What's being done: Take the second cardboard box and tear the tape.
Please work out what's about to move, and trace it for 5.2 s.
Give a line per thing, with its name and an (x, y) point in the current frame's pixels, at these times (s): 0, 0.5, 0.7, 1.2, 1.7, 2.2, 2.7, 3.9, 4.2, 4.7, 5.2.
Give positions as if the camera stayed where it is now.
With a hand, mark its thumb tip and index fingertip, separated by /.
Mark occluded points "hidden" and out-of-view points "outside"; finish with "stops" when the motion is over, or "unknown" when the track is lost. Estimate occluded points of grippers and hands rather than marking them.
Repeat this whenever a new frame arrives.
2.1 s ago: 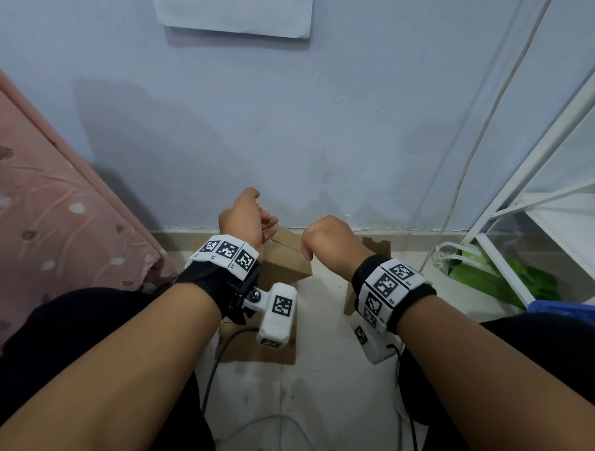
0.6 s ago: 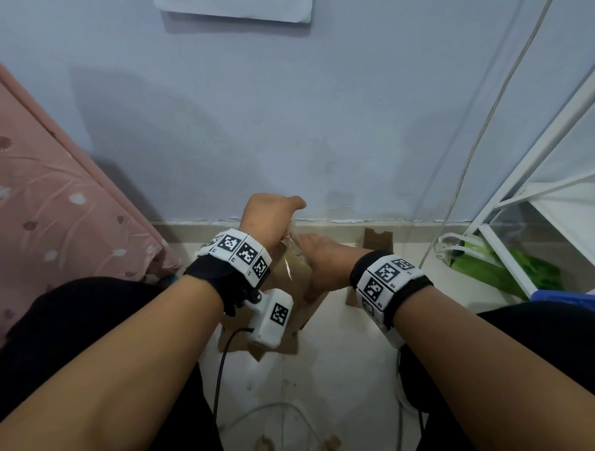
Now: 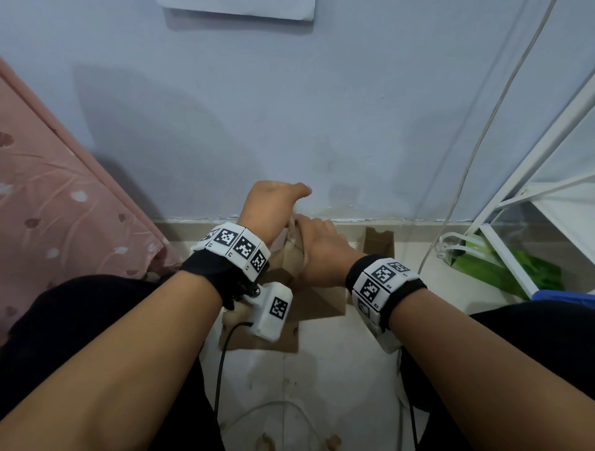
brown cardboard box: (302, 274) (318, 245) (323, 240) (316, 240) (313, 237) (319, 248) (317, 248) (327, 239) stops
left hand: (311, 189)/(288, 203) (275, 219)/(300, 220) (273, 217)/(297, 227) (293, 199)/(276, 213) (275, 227)/(279, 210) (271, 176)/(276, 200) (291, 168)/(300, 181) (282, 186)/(286, 166) (278, 195)/(294, 196) (306, 202)/(303, 206) (272, 197)/(274, 152)
right hand: (285, 286)/(294, 224) (317, 268)/(316, 208) (320, 264)/(312, 207) (327, 255)/(329, 198) (328, 257)/(326, 199) (341, 245)/(343, 209) (339, 257)/(340, 208) (344, 251)/(353, 202) stops

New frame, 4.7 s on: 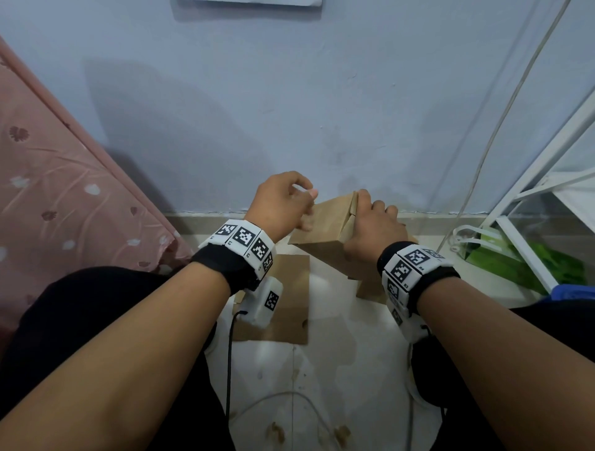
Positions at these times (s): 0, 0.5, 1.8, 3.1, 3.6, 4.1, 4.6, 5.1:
brown cardboard box: (335, 234) (335, 235) (337, 242) (336, 246) (335, 248) stops
left hand: (314, 193)/(310, 197) (279, 188)/(281, 142) (285, 263)/(302, 263) (276, 186)/(287, 181) (292, 189)/(301, 170) (273, 168)/(276, 142) (271, 189)/(289, 129) (297, 177)/(293, 175)
right hand: (352, 243)/(361, 195) (353, 243)/(361, 195) (353, 243)/(358, 200) (354, 251)/(356, 208) stops

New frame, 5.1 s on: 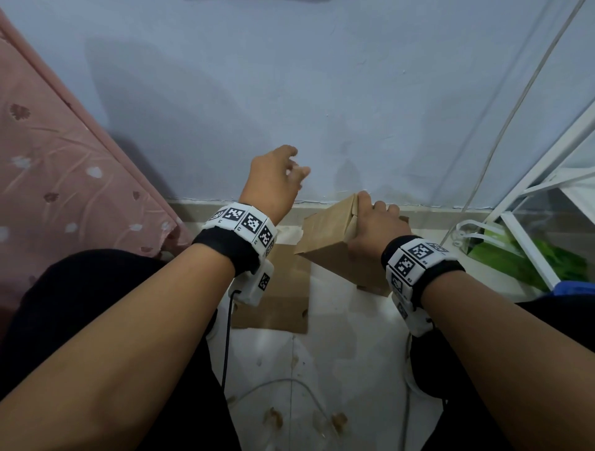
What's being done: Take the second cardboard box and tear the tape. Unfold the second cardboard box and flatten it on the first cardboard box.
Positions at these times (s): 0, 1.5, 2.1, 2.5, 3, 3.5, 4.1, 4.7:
brown cardboard box: (339, 241) (336, 242) (335, 195) (328, 191) (332, 195) (331, 234) (324, 187) (339, 192)
left hand: (303, 164)/(299, 163) (305, 231)/(288, 228) (346, 187)/(313, 190) (304, 205)/(298, 185) (306, 212)/(298, 175) (318, 235)/(303, 237) (301, 192)/(272, 176) (302, 206)/(294, 177)
right hand: (358, 239)/(361, 200) (355, 244)/(357, 198) (332, 227)/(351, 164) (310, 218)/(326, 159) (356, 192)/(341, 159) (335, 203)/(326, 208) (355, 195)/(395, 129) (375, 179)/(445, 143)

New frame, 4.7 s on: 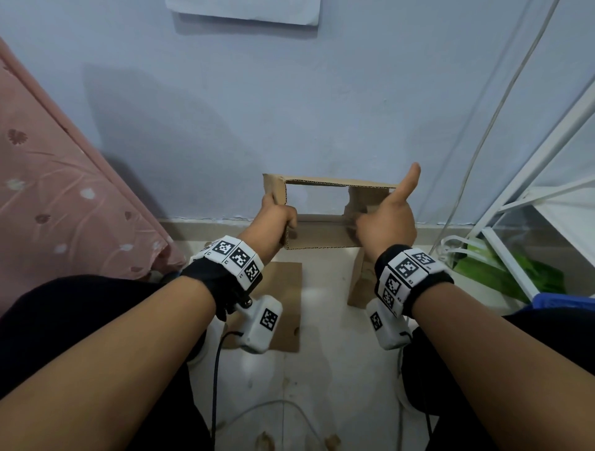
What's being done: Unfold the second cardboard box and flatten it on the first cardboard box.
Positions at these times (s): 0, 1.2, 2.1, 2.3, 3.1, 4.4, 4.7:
brown cardboard box: (327, 212) (279, 180) (292, 201) (297, 195) (313, 183) (321, 196) (321, 194)
left hand: (292, 225)/(285, 198) (277, 164)/(279, 175) (253, 182)/(255, 180) (258, 193)/(263, 183) (245, 171)/(255, 164) (283, 218)/(281, 213) (284, 213)/(276, 195)
right hand: (361, 199)/(423, 166) (332, 248)/(313, 212) (343, 217)/(359, 220) (353, 206)/(365, 211) (377, 196)/(374, 187) (346, 216)/(358, 203) (341, 212)/(365, 201)

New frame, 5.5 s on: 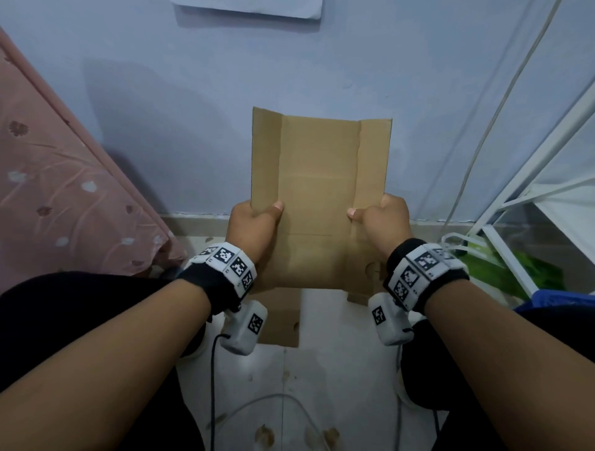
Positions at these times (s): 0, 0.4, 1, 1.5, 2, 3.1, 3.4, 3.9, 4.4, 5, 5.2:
brown cardboard box: (320, 203) (316, 213) (311, 223) (312, 227) (310, 216) (310, 197) (311, 192) (310, 204) (312, 198) (311, 195) (313, 210)
left hand: (279, 199)/(283, 204) (281, 210)/(278, 216) (280, 217)/(277, 224) (277, 220)/(274, 231) (276, 210)/(270, 221) (278, 193)/(268, 205) (276, 189)/(270, 200) (275, 196)/(270, 205) (276, 191)/(269, 201) (274, 187)/(265, 190) (277, 201)/(272, 204)
right hand: (347, 210)/(362, 214) (349, 217)/(364, 220) (345, 226)/(358, 233) (344, 233)/(361, 242) (342, 222)/(361, 228) (338, 206)/(349, 203) (342, 202)/(355, 205) (340, 211)/(356, 215) (346, 210)/(363, 213) (342, 213)/(355, 212) (355, 219)/(363, 217)

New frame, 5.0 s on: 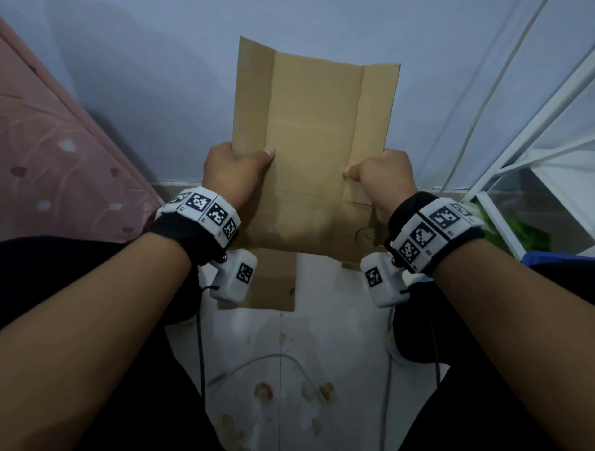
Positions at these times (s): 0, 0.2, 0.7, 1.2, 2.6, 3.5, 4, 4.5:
brown cardboard box: (310, 153) (312, 169) (312, 166) (311, 163) (299, 169) (299, 180) (296, 191) (276, 233)
left hand: (270, 144)/(260, 149) (274, 159)/(268, 164) (273, 156)/(264, 158) (274, 156)/(266, 160) (250, 159)/(221, 133) (267, 176)/(259, 172) (258, 194)/(256, 194) (250, 234)/(233, 205)
right hand: (342, 172)/(355, 172) (355, 180)/(363, 176) (351, 177)/(364, 174) (355, 173)/(367, 172) (358, 163)/(364, 136) (365, 194)/(359, 176) (352, 208)/(356, 185) (309, 245)/(312, 230)

